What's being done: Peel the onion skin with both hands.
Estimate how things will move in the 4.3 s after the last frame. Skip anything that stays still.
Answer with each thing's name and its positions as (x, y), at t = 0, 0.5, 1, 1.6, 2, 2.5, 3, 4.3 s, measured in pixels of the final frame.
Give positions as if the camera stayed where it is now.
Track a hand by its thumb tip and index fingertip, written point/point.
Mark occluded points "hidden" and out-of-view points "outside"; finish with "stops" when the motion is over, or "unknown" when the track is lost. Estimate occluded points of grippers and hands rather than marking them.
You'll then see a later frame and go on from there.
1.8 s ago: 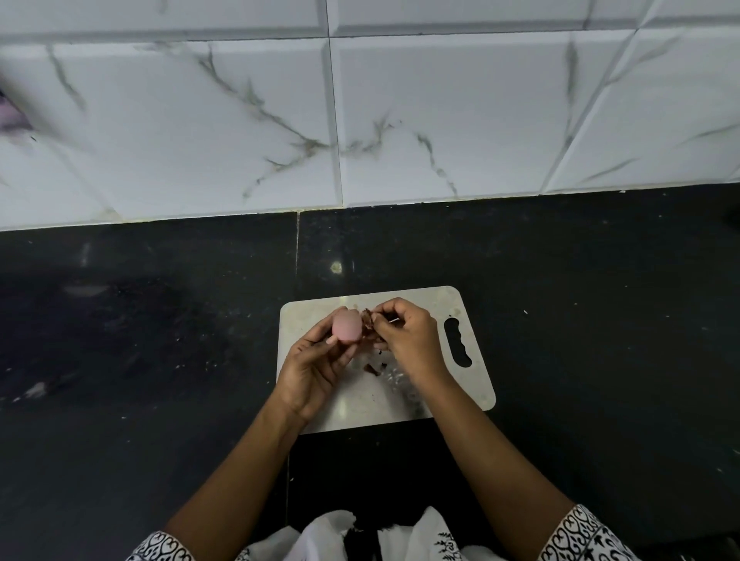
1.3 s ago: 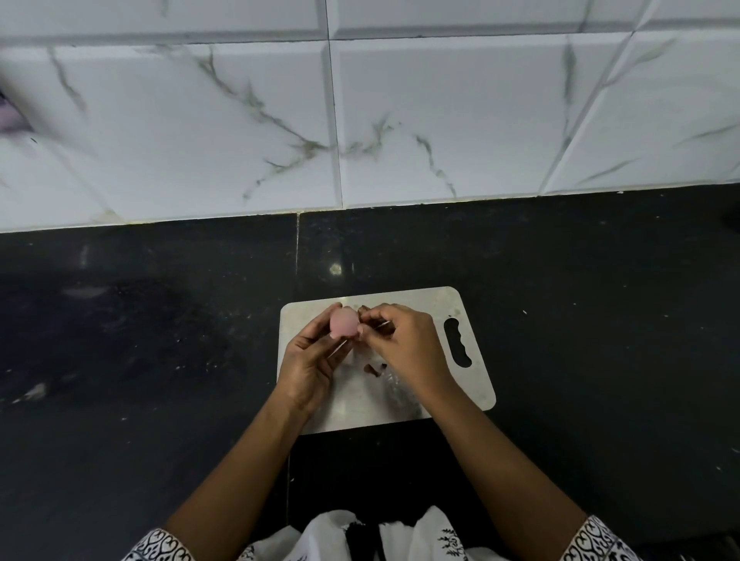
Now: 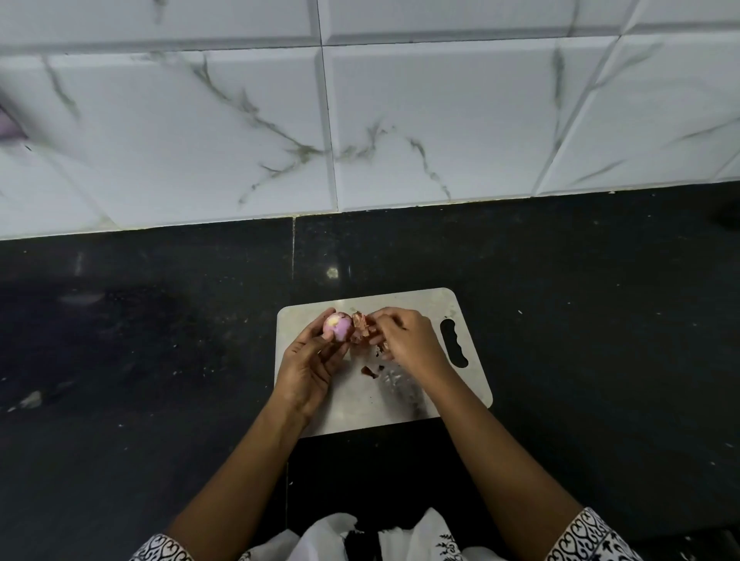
left hand: (334, 335)/(339, 314) (321, 317)/(336, 305) (328, 321)/(339, 316) (337, 318)/(348, 312) (336, 321)/(351, 317) (341, 320)/(352, 313) (340, 323)/(358, 318) (323, 311)/(343, 312)
right hand: (375, 314)/(364, 320) (393, 328)/(384, 320) (380, 328)/(379, 318) (353, 316)/(351, 307) (357, 321)/(363, 319) (351, 314)/(354, 314) (359, 313)/(360, 312) (389, 325)/(383, 316)

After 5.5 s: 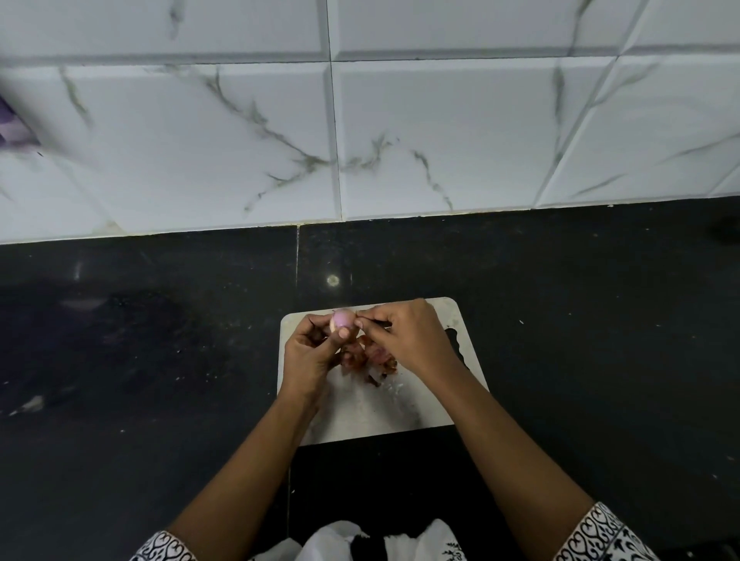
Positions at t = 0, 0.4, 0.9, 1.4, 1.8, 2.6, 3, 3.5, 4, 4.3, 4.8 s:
small red onion: (342, 323) (347, 328) (342, 326) (350, 322) (355, 329) (358, 330) (359, 329) (353, 333) stops
left hand: (349, 329)/(345, 319) (352, 336)/(347, 323) (354, 337)/(341, 322) (364, 336)/(348, 299) (368, 347)/(351, 307) (363, 349)/(355, 311) (369, 345)/(358, 311) (365, 347)/(358, 314) (356, 342)/(352, 313) (353, 345)/(349, 315) (360, 352)/(351, 316)
right hand: (354, 317)/(354, 306) (362, 320)/(359, 319) (361, 322)/(358, 316) (372, 324)/(367, 306) (367, 323)/(367, 308) (376, 321)/(373, 320) (368, 326)/(371, 311) (364, 338)/(368, 330) (391, 331)/(386, 325) (381, 314)/(376, 318) (380, 319)/(375, 318)

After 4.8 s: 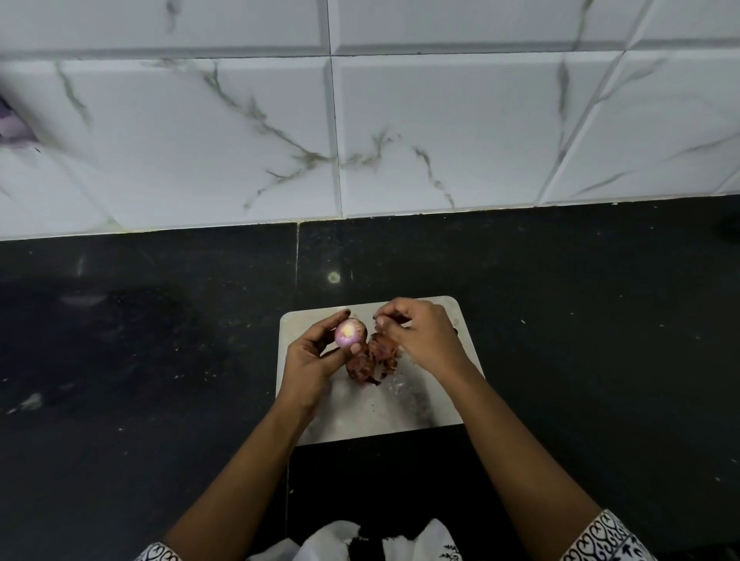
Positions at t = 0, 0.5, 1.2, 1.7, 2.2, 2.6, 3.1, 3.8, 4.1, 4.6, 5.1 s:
small red onion: (350, 334) (358, 336) (372, 319) (378, 322) (375, 313) (378, 313) (381, 316) (377, 315) (377, 320) (380, 326) (364, 328)
left hand: (359, 351)/(350, 316) (360, 354)/(348, 300) (369, 323)/(366, 306) (363, 329)/(365, 312) (365, 326)/(360, 307) (371, 320)/(365, 310) (357, 322)/(361, 313) (362, 318)/(361, 318) (346, 319)/(353, 319) (349, 330)/(350, 331) (354, 323)/(365, 319)
right hand: (379, 319)/(374, 318) (364, 327)/(364, 312) (369, 341)/(371, 306) (376, 343)/(377, 309) (370, 332)/(378, 300) (369, 331)/(378, 299) (375, 331)/(383, 302) (368, 330)/(376, 303) (372, 336)/(380, 307) (375, 335)/(385, 312) (374, 329)/(375, 308)

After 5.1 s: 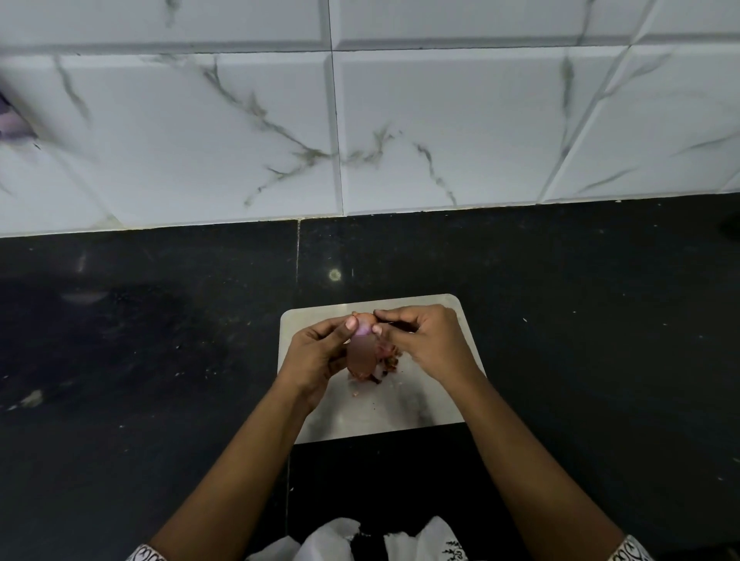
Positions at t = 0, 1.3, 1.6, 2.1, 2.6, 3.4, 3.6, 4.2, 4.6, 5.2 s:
left hand: (355, 321)/(366, 317) (355, 318)/(368, 327) (352, 317)/(368, 327) (356, 318)/(372, 325) (358, 316)/(371, 314) (376, 324)/(373, 300) (370, 321)/(377, 306) (376, 334)/(372, 304) (357, 327)/(359, 308) (348, 321)/(360, 306)
right hand: (374, 327)/(376, 306) (366, 326)/(373, 326) (373, 324)/(374, 326) (372, 322)/(376, 325) (378, 321)/(377, 306) (393, 315)/(386, 312) (391, 318)/(390, 315) (384, 308)/(378, 320) (385, 329)/(389, 333) (371, 313)/(364, 302)

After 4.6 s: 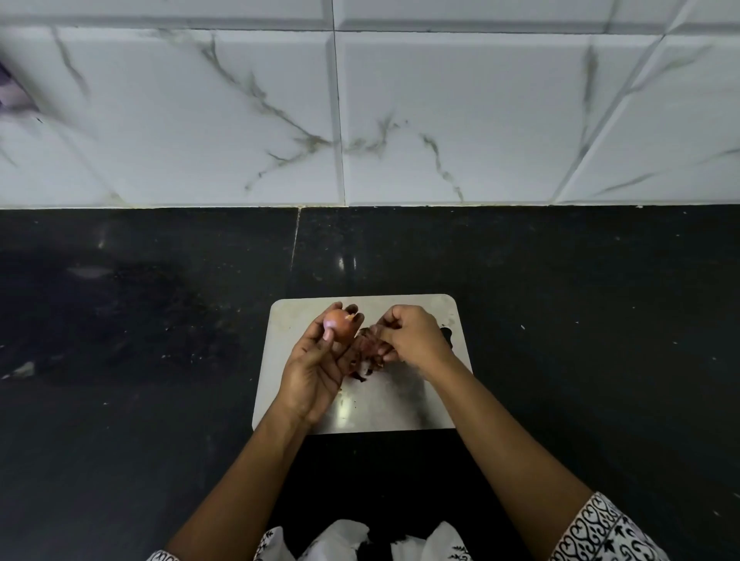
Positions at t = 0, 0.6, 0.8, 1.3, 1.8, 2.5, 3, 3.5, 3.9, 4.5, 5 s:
small red onion: (339, 325) (337, 321) (338, 319) (336, 319) (340, 321) (349, 327) (353, 326) stops
left hand: (336, 325)/(345, 304) (327, 318)/(346, 303) (325, 314)/(343, 302) (320, 316)/(343, 311) (324, 314)/(346, 307) (333, 317)/(356, 313) (339, 315)/(362, 314) (338, 305)/(364, 322) stops
right hand: (372, 327)/(375, 332) (354, 311)/(348, 299) (348, 314)/(345, 295) (351, 316)/(349, 302) (355, 317)/(352, 304) (367, 319)/(362, 319) (365, 325)/(368, 323) (356, 349)/(352, 312) (363, 335)/(355, 313) stops

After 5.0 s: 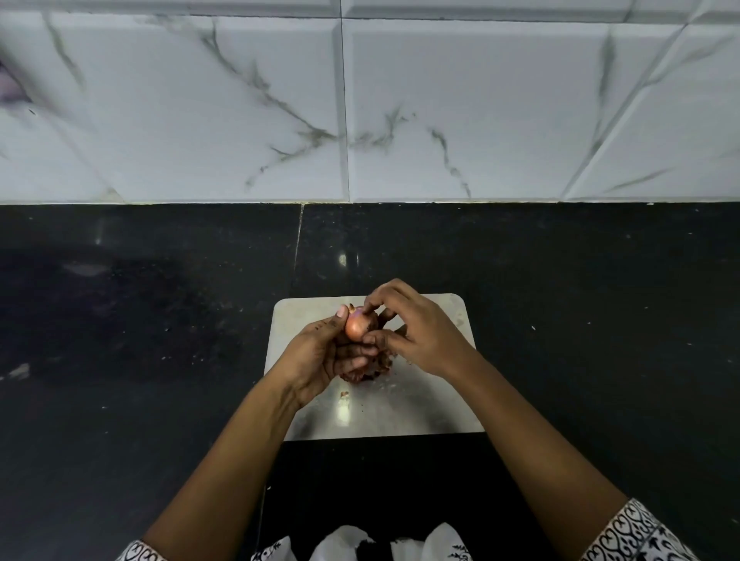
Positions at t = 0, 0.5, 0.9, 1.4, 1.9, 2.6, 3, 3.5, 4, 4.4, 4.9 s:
left hand: (348, 307)/(374, 325) (348, 309)/(378, 329) (347, 309)/(376, 326) (357, 321)/(380, 328) (341, 313)/(372, 318) (335, 314)/(361, 339) (337, 314)/(362, 324) (338, 321)/(364, 328) (349, 315)/(363, 322) (351, 318)/(366, 322) (371, 338)/(363, 325)
right hand: (368, 333)/(363, 309) (365, 337)/(375, 316) (359, 337)/(364, 316) (373, 325)/(370, 320) (376, 354)/(379, 347) (363, 325)/(362, 304) (360, 322)/(359, 312) (373, 317)/(369, 315) (364, 321)/(365, 312) (362, 329)/(377, 329) (373, 316)/(370, 322)

